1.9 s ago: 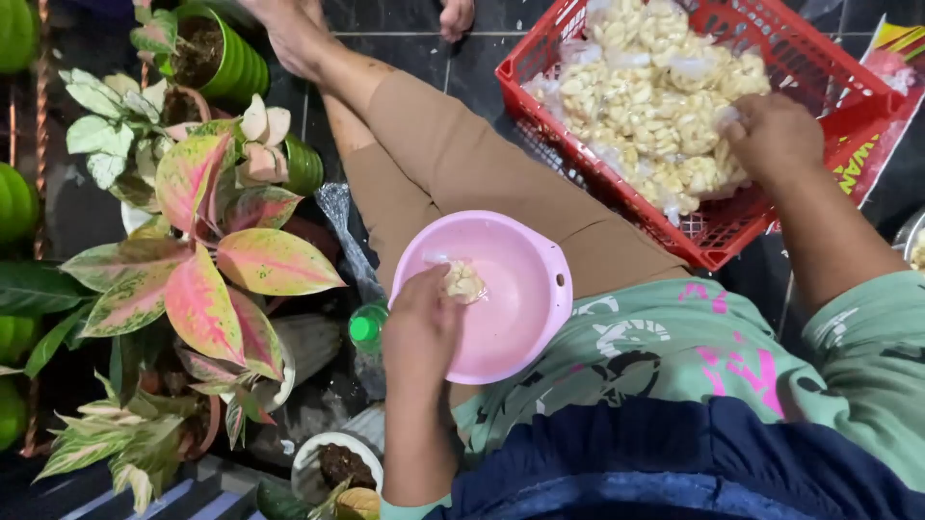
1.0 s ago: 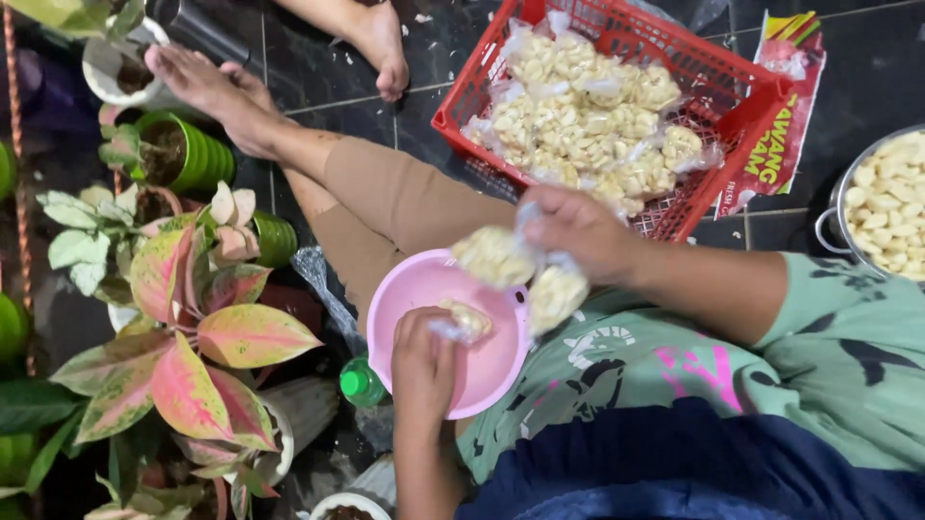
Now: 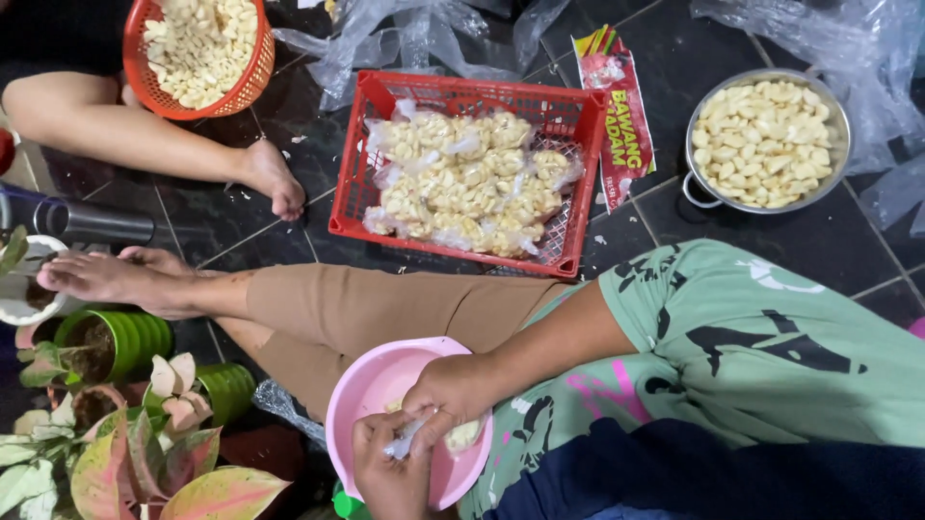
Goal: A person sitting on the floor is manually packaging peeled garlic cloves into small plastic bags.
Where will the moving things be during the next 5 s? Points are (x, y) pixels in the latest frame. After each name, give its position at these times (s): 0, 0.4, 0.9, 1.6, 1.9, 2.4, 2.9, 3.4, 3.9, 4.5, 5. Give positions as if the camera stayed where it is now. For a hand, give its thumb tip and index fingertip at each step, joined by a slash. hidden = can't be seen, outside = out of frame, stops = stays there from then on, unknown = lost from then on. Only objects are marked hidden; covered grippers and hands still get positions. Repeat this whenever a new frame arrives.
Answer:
small plastic bag of garlic: (402, 430) (409, 458) (410, 456) (424, 415) (403, 451) (391, 446) (409, 431) (409, 443) (395, 445) (385, 450) (393, 445)
small plastic bag of garlic: (383, 431) (385, 433) (388, 436) (314, 483) outside stops
small plastic bag of garlic: (462, 432) (454, 420) (442, 420) (429, 420) (412, 435) (418, 468) (418, 468) (418, 468) (418, 468) (417, 430) (442, 414)
left hand: (429, 423)/(410, 418) (411, 425)/(394, 402) (393, 429)/(389, 429) (446, 419)/(434, 407) (364, 438)/(359, 403) (369, 449)/(350, 417) (359, 480)/(326, 451) (418, 450)/(397, 434) (401, 454)/(394, 470) (397, 458)/(364, 436) (382, 443)/(377, 425)
right hand: (419, 447)/(437, 411) (386, 415)/(421, 380) (409, 417)/(397, 400) (386, 369)/(365, 351) (385, 400)/(367, 384) (412, 453)/(391, 452) (442, 446)/(422, 422) (427, 426)/(426, 418) (408, 426)/(417, 416) (378, 415)/(390, 403) (415, 325)/(392, 336)

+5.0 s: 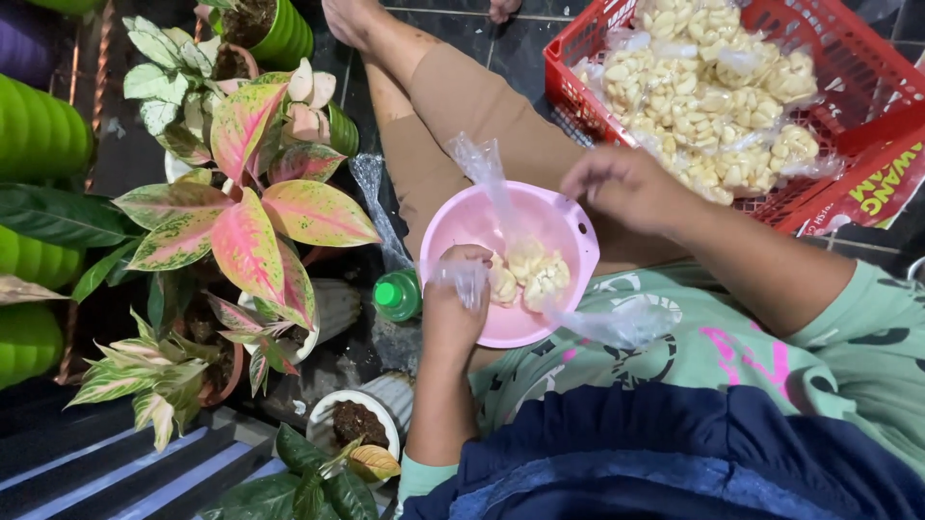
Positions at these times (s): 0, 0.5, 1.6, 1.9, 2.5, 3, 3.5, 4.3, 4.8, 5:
small plastic bag of garlic: (488, 282) (485, 282) (490, 266) (488, 276) (484, 275) (490, 274) (490, 230) (450, 218) (464, 233) (458, 234)
small plastic bag of garlic: (520, 254) (520, 254) (520, 254) (520, 254) (507, 244) (513, 238) (542, 228) (495, 172) (484, 242) (469, 270)
small plastic bag of garlic: (549, 289) (541, 288) (539, 281) (541, 281) (538, 278) (527, 262) (535, 215) (532, 199) (526, 234) (522, 250)
left hand: (480, 274)/(487, 256) (492, 278)/(471, 254) (510, 260)/(500, 247) (489, 256)/(485, 242) (480, 267)/(465, 255) (485, 254)/(467, 238) (450, 256)/(477, 266) (480, 272)/(418, 193) (482, 260)/(453, 193) (471, 256)/(441, 187)
right hand: (588, 197)/(561, 191) (542, 272)/(523, 281) (521, 260)/(520, 260) (525, 247)/(527, 252) (511, 240)/(504, 232) (525, 219)/(528, 212) (555, 233)/(502, 247) (488, 266)/(493, 81) (501, 291)/(476, 155) (512, 310)/(455, 206)

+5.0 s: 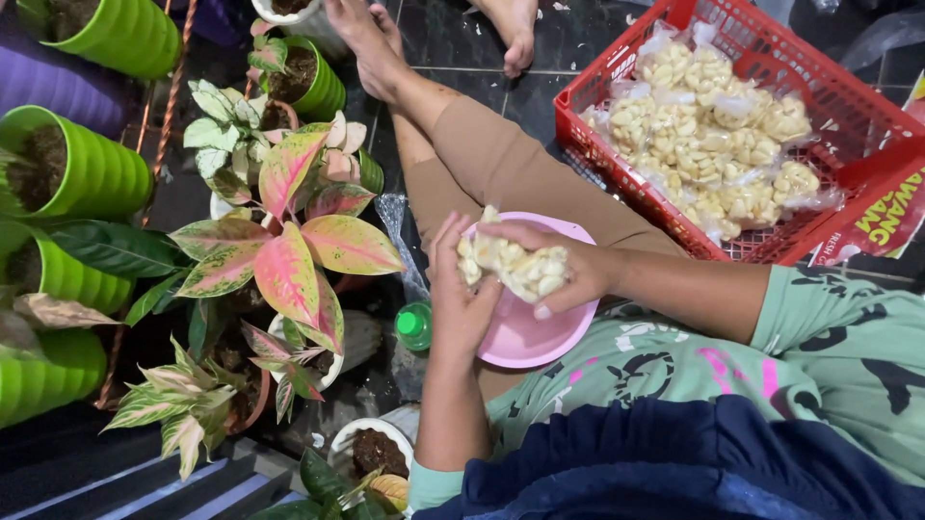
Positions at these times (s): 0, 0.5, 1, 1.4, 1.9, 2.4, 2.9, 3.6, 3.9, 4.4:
small plastic bag of garlic: (480, 257) (491, 263) (525, 288) (523, 278) (516, 280) (498, 289) (496, 291) (506, 290) (499, 290) (496, 288)
small plastic bag of garlic: (503, 251) (513, 263) (540, 278) (538, 273) (530, 273) (515, 289) (517, 285) (523, 277) (520, 277) (513, 281)
small plastic bag of garlic: (539, 272) (549, 270) (556, 284) (551, 277) (545, 281) (537, 294) (539, 293) (546, 289) (542, 288) (536, 288)
left hand: (492, 279)/(465, 215) (498, 285)/(477, 263) (554, 308)/(507, 245) (508, 280)/(504, 276) (493, 277)/(493, 274) (464, 282)/(465, 270) (476, 298)/(480, 266) (497, 273)/(483, 259) (486, 266)/(475, 251) (455, 271)/(454, 253)
right hand: (531, 327)/(477, 232) (555, 276)/(536, 255) (577, 278)/(572, 265) (568, 264)/(572, 267) (563, 266)/(556, 260) (528, 273)/(530, 273) (520, 276)/(533, 273) (534, 258)/(539, 252) (531, 254)/(537, 250) (515, 260)/(525, 260)

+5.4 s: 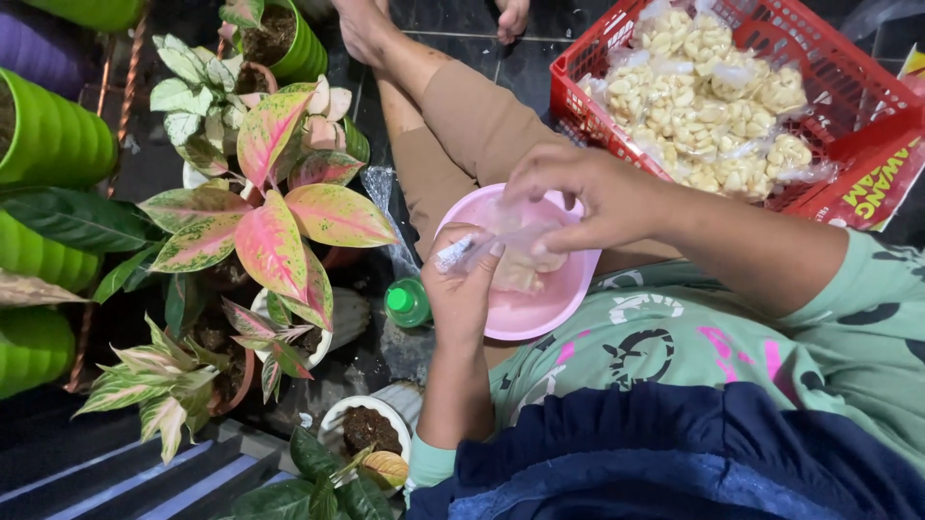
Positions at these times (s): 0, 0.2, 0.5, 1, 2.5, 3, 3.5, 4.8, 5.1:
small plastic bag of garlic: (499, 263) (500, 260) (491, 254) (501, 240) (496, 215) (499, 157) (699, 103) (559, 220) (569, 213)
small plastic bag of garlic: (520, 253) (515, 255) (520, 272) (506, 226) (506, 226) (506, 226) (506, 226) (521, 255) (512, 250)
small plastic bag of garlic: (538, 253) (528, 250) (530, 253) (691, 41) (597, 141) (620, 149) (769, 116) (623, 254) (621, 260)
left hand: (503, 241)/(486, 239) (496, 246)/(482, 246) (508, 264)/(482, 238) (490, 260)/(486, 227) (490, 257)/(504, 232) (479, 254)/(480, 216) (494, 285)/(502, 271) (520, 279)/(505, 272) (488, 269)/(491, 273)
right hand: (532, 249)/(505, 202) (526, 239)/(521, 231) (519, 267)/(505, 255) (789, 31)/outside (521, 158)/(494, 173) (540, 132)/(533, 141) (768, 53)/outside (524, 228)/(529, 222) (528, 228)/(537, 223)

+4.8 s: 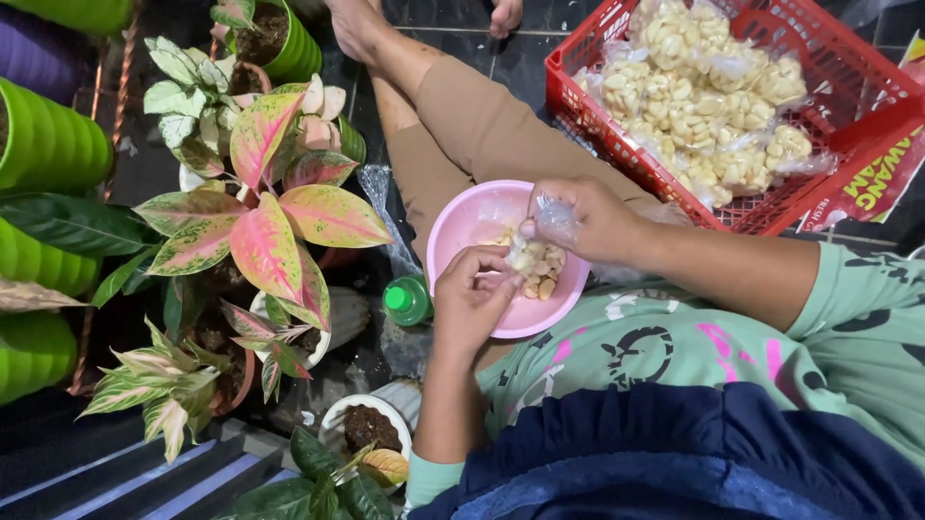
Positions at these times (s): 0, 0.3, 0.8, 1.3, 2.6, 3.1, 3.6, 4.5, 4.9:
pink plastic bowl: (509, 259) (509, 259) (509, 259) (513, 256) (492, 274) (482, 266) (503, 269) (504, 262) (511, 247)
small plastic bag of garlic: (556, 220) (566, 212) (582, 210) (660, 207) (763, 187) (912, 155) outside hidden hidden
small plastic bag of garlic: (520, 254) (511, 250) (500, 245) (565, 204) (716, 193) (873, 169) outside hidden hidden
small plastic bag of garlic: (622, 253) (620, 260) (615, 268) (649, 243) (880, 181) outside outside hidden hidden
left hand: (518, 279)/(503, 272) (485, 270)/(489, 274) (470, 269)/(475, 274) (455, 265)/(432, 229) (468, 313)/(449, 276) (454, 306)/(438, 265) (473, 307)/(447, 260) (456, 288)/(443, 260) (461, 283)/(438, 240)
right hand: (522, 228)/(526, 221) (525, 228)/(534, 223) (523, 225)/(533, 224) (665, 131)/(678, 140) (725, 154)/(755, 144) outside outside (673, 30)/outside (609, 60)/(632, 34)

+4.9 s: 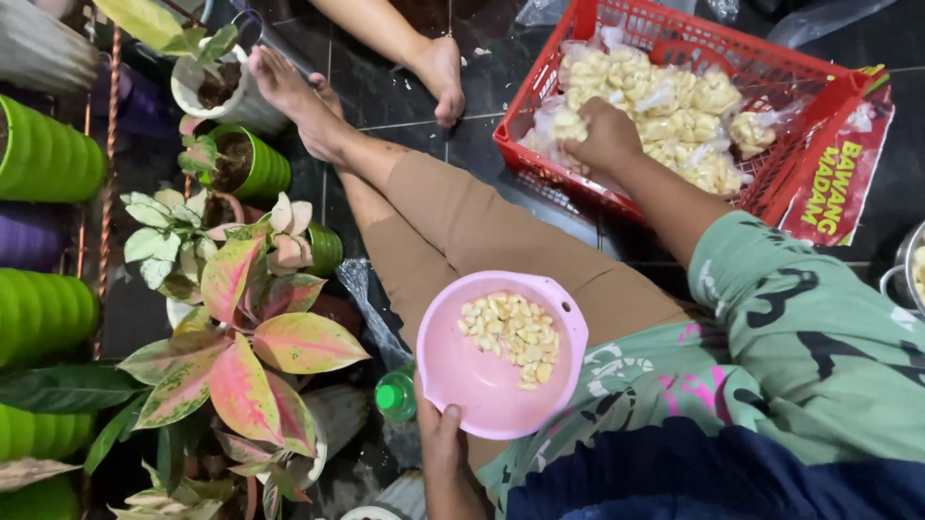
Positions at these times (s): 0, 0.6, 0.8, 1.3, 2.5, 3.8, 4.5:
knotted bag of garlic: (567, 127) (498, 370) (499, 358) (506, 344) (489, 367) (504, 349) (501, 351)
knotted bag of garlic: hidden (582, 147) (582, 147) (566, 139) (506, 375) (522, 356) (528, 362)
left hand: (455, 405)/(429, 352) (503, 379)/(490, 342) (461, 376)/(457, 345) (474, 369)/(467, 336) (474, 375)/(480, 368) (537, 371)/(528, 355) (460, 379)/(462, 360)
right hand: (564, 144)/(581, 117) (512, 383)/(500, 355) (517, 371)/(502, 328) (585, 137)/(554, 102) (500, 362)/(467, 337) (514, 287)/(517, 279) (560, 318)/(556, 284)

